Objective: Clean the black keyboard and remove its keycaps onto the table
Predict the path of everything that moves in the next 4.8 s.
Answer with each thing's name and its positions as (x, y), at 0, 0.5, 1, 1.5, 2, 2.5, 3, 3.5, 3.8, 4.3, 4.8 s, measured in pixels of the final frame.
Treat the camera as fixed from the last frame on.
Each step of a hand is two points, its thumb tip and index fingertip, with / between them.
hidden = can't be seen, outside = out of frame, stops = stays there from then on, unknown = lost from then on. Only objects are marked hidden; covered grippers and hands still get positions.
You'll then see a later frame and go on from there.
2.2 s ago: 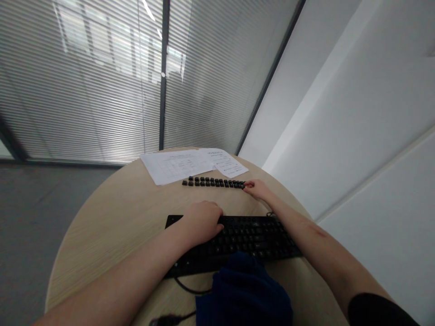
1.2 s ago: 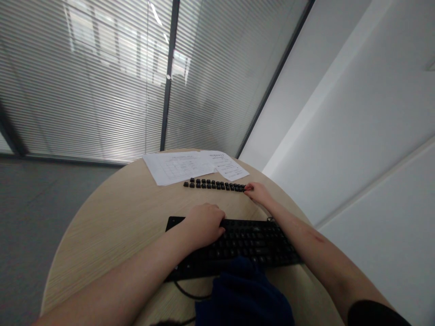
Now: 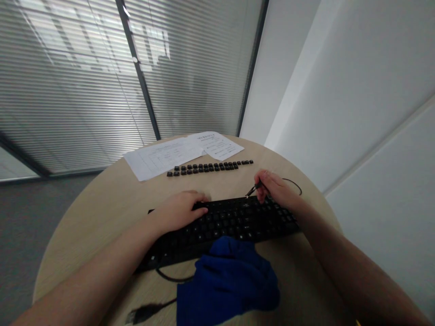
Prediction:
wire keycap puller with black handle: (257, 186) (253, 192) (253, 193) (252, 193) (249, 192) (250, 195) (259, 194) (260, 201) (250, 226) (243, 228) (242, 226)
wide black keycap: (247, 205) (247, 205) (247, 205) (247, 205) (247, 205) (247, 205) (245, 202) (242, 195) (225, 205) (220, 206) (223, 202)
left hand: (205, 209)/(209, 204) (207, 208)/(208, 204) (207, 208)/(207, 205) (207, 208)/(206, 206) (208, 209)/(206, 206) (207, 208)/(206, 207) (207, 209)/(206, 206) (211, 206)/(211, 200) (226, 210)/(219, 213) (221, 209)/(214, 214) (220, 207)/(215, 212)
right hand: (257, 174)/(256, 184) (250, 182)/(251, 192) (250, 181)/(251, 193) (248, 182)/(250, 195) (242, 195)/(248, 203) (241, 198)/(246, 205) (252, 188)/(254, 199) (253, 200)/(255, 207) (240, 226)/(243, 230) (231, 228)/(237, 231) (232, 225)/(237, 228)

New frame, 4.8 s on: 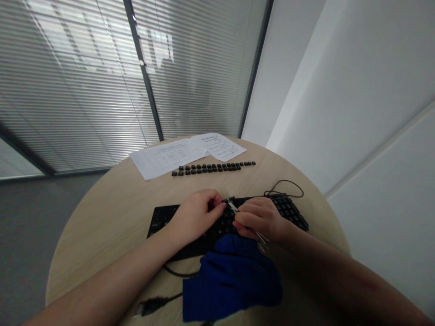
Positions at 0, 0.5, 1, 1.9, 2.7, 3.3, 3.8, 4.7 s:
wire keycap puller with black handle: (246, 224) (257, 204) (255, 199) hidden hidden hidden (275, 179) (269, 188)
wide black keycap: (228, 200) (220, 195) (226, 204) (252, 172) (243, 169) stops
left hand: (224, 205)/(219, 210) (216, 199)/(211, 204) (220, 206)/(216, 210) (214, 213)/(214, 204) (212, 214)/(213, 208) (212, 214)/(214, 208) (218, 226)/(223, 206) (219, 224)/(223, 207)
right hand: (236, 222)/(241, 226) (247, 199)/(249, 204) (246, 196)/(239, 192) (255, 175)/(255, 174) (246, 170)/(245, 167) (251, 162)/(249, 162) (278, 173)/(272, 176) (264, 188)/(264, 193)

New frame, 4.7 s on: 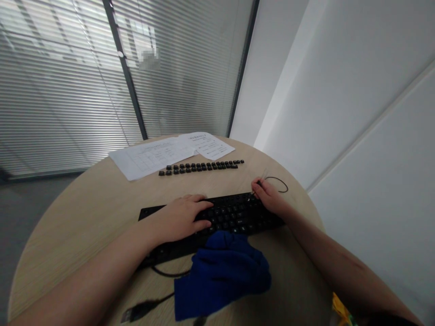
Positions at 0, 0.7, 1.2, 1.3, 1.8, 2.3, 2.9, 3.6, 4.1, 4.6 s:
wire keycap puller with black handle: (258, 185) (258, 185) (255, 189) (254, 189) (256, 188) (258, 187) (254, 209) (238, 228) (241, 216) hidden
small black keycap: hidden hidden hidden hidden hidden hidden (234, 197) (218, 206) (214, 198) (233, 187)
left hand: (210, 222)/(213, 205) (210, 222)/(213, 206) (210, 221)/(213, 205) (210, 221)/(213, 204) (209, 220)/(213, 204) (210, 221)/(213, 205) (217, 205)/(215, 201) (219, 209)/(214, 213) (214, 200)/(208, 205) (222, 204)/(217, 206)
right hand: (253, 185)/(253, 190) (251, 187)/(253, 193) (248, 193)/(250, 196) (248, 193)/(249, 196) (250, 191)/(251, 195) (254, 185)/(253, 190) (245, 213)/(244, 209) (227, 234)/(230, 229) (231, 218)/(234, 215) (246, 196)/(241, 198)

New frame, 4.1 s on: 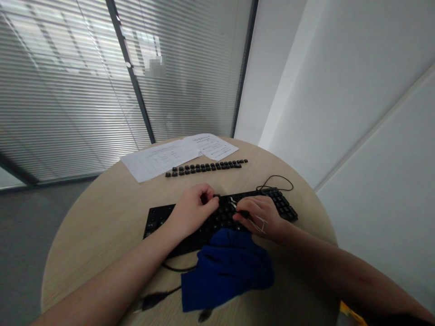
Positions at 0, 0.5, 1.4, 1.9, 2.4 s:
small black keycap: (217, 197) (236, 186) (262, 172) (250, 168) (244, 165)
left hand: (217, 198)/(212, 203) (225, 202)/(220, 205) (220, 209)/(222, 199) (220, 219)/(223, 204) (220, 219)/(224, 205)
right hand: (234, 216)/(237, 213) (249, 194)/(244, 197) (262, 178)/(262, 172) (251, 171)/(250, 168) (246, 167)/(245, 165)

